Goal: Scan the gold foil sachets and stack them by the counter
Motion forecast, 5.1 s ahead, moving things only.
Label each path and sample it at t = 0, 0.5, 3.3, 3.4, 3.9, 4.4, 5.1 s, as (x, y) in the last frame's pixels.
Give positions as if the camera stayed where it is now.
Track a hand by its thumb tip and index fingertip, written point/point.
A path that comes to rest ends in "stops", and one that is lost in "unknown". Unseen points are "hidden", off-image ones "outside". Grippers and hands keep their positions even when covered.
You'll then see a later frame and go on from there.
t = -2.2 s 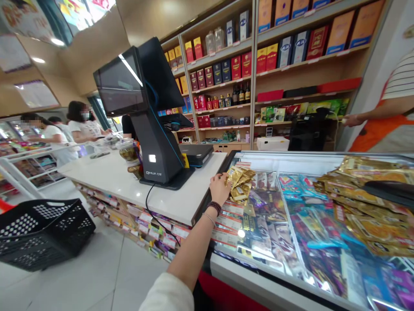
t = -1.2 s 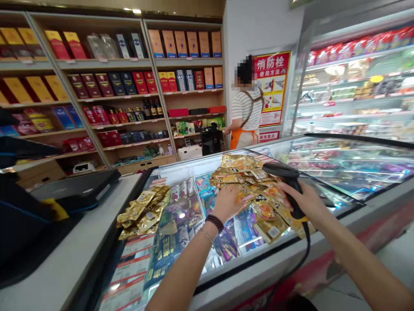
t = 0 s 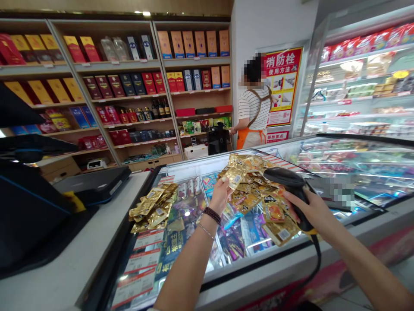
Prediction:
black handheld barcode scanner: (292, 187) (265, 193) (278, 188) (289, 189) (296, 194) stops
gold foil sachet: hidden hidden hidden hidden (247, 197) (242, 189) (245, 181)
left hand: (230, 176)/(233, 178) (225, 177)/(229, 178) (208, 182)/(207, 174) (228, 185)/(226, 176) (244, 192)/(246, 191) (243, 191)/(238, 183) (247, 188)/(249, 190)
right hand: (282, 192)/(289, 202) (258, 203)/(268, 210) (267, 191)/(275, 197) (274, 191)/(282, 199) (285, 197)/(293, 207) (283, 196)/(287, 203) (284, 197)/(290, 206)

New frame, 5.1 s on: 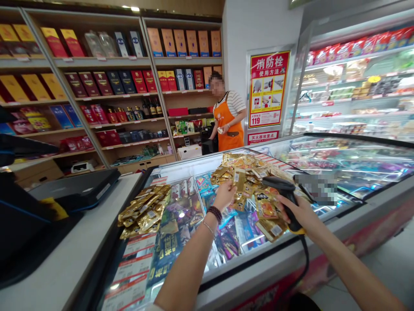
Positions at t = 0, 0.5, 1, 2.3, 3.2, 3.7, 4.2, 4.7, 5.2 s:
black handheld barcode scanner: (285, 194) (285, 190) (278, 191) (221, 191) (213, 198) (241, 193) (270, 188) (272, 189) (299, 186)
gold foil sachet: (239, 181) (239, 186) (241, 181) (194, 185) (190, 190) (157, 187) (150, 195) hidden hidden
left hand: (240, 187)/(242, 189) (244, 194)/(240, 185) (236, 187)/(236, 185) (193, 188)/(192, 186) (187, 193)/(186, 193) (154, 188)/(149, 184) (147, 192)/(138, 190) (157, 182)/(151, 180) (219, 176)/(217, 169)
right hand: (275, 195)/(281, 203) (276, 195)/(283, 203) (270, 199)/(278, 205) (212, 198)/(220, 203) (204, 206)/(213, 211) unknown

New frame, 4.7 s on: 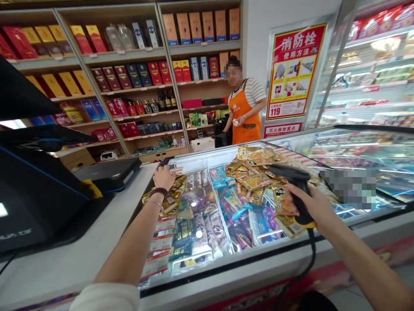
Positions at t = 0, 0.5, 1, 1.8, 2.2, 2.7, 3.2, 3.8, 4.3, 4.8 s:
black handheld barcode scanner: (296, 184) (331, 183) (336, 194) (285, 189) (244, 189) (220, 196) (219, 198) (222, 197) (251, 192) (306, 180)
gold foil sachet: hidden hidden (261, 182) (217, 172) (207, 171) (202, 174) (199, 178) (190, 177) (171, 181) hidden
left hand: (174, 171)/(169, 169) (235, 168)/(233, 160) (261, 190)/(263, 185) (211, 177)/(213, 176) (199, 174)/(202, 175) (194, 176)/(196, 179) (192, 179)/(194, 184) (183, 177)/(180, 174) (166, 181)/(163, 182) (223, 172)/(220, 162)
right hand: (285, 185)/(289, 192) (316, 182)/(322, 191) (323, 190)/(329, 199) (274, 191)/(281, 197) (236, 194)/(245, 203) (212, 203)/(221, 208) (211, 206)/(219, 208) (215, 205)/(225, 213) (244, 198)/(251, 208) (292, 182)/(298, 190)

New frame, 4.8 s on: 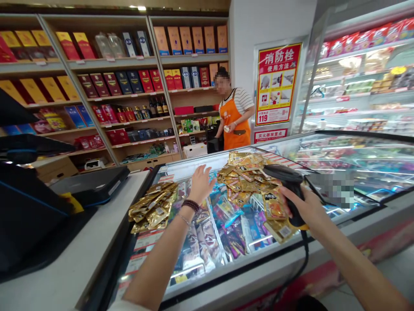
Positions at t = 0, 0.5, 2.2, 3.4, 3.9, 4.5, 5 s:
black handheld barcode scanner: (290, 185) (319, 195) (253, 197) (213, 206) (234, 197) (291, 189) (316, 192)
gold foil sachet: hidden (248, 185) (195, 193) (192, 192) (168, 187) hidden hidden
left hand: (214, 179)/(211, 169) (252, 193)/(251, 187) (188, 196)/(185, 196) (185, 195)/(183, 194) (163, 190)/(160, 181) (182, 181)/(180, 175) (250, 190)/(246, 177)
right hand: (277, 187)/(284, 195) (304, 193)/(312, 203) (244, 200)/(252, 207) (205, 212)/(216, 221) (225, 204)/(235, 213) (278, 190)/(284, 200) (302, 193)/(310, 200)

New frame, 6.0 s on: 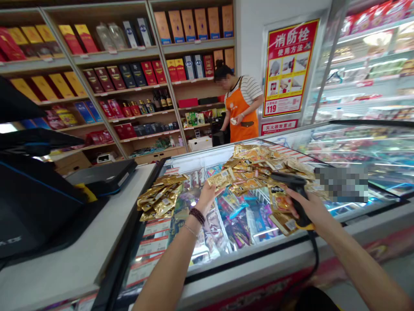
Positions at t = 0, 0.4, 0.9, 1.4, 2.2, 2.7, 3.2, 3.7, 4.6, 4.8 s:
black handheld barcode scanner: (294, 190) (242, 192) (238, 191) (239, 191) (248, 188) (277, 181) (328, 181) (315, 185) (229, 185) (221, 185)
gold foil sachet: (221, 180) (213, 182) (212, 181) (211, 182) (173, 181) hidden hidden hidden hidden hidden
gold foil sachet: hidden hidden hidden hidden hidden hidden (252, 182) (246, 185) (204, 177) (198, 178)
left hand: (219, 181)/(218, 176) (211, 184)/(210, 180) (210, 184)/(208, 179) (210, 183)/(207, 180) (163, 179)/(167, 173) (188, 180)/(189, 171) (249, 191)/(251, 183) (243, 189)/(250, 183) (202, 184)/(200, 182) (198, 185)/(196, 183)
right hand: (283, 189)/(290, 199) (235, 198)/(242, 208) (231, 196)/(239, 204) (231, 195)/(238, 203) (240, 191)/(247, 203) (266, 183)/(272, 194) (313, 178)/(319, 190) (301, 184)/(309, 193) (221, 190)/(229, 197) (215, 191)/(221, 196)

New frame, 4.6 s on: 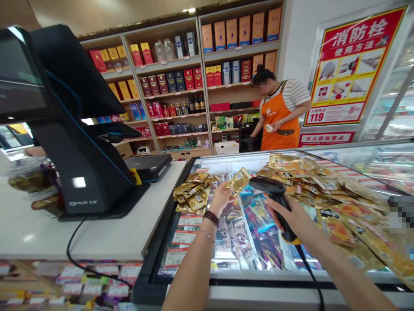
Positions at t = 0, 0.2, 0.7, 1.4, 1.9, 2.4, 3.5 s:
black handheld barcode scanner: (274, 195) (265, 193) (257, 194) (262, 195) (287, 198) (387, 202) (394, 217)
gold foil sachet: (239, 181) (233, 181) (232, 183) (226, 184) (197, 178) hidden hidden
left hand: (236, 188)/(234, 185) (233, 188)/(230, 186) (229, 189)/(225, 186) (220, 188)/(220, 184) (194, 180)/(194, 181) (276, 191)/(276, 184) (309, 215)/(317, 209)
right hand: (266, 199)/(273, 208) (258, 198)/(263, 205) (251, 201)/(257, 208) (254, 201)/(262, 212) (281, 204)/(289, 215) (363, 200)/(370, 212) (376, 209)/(378, 221)

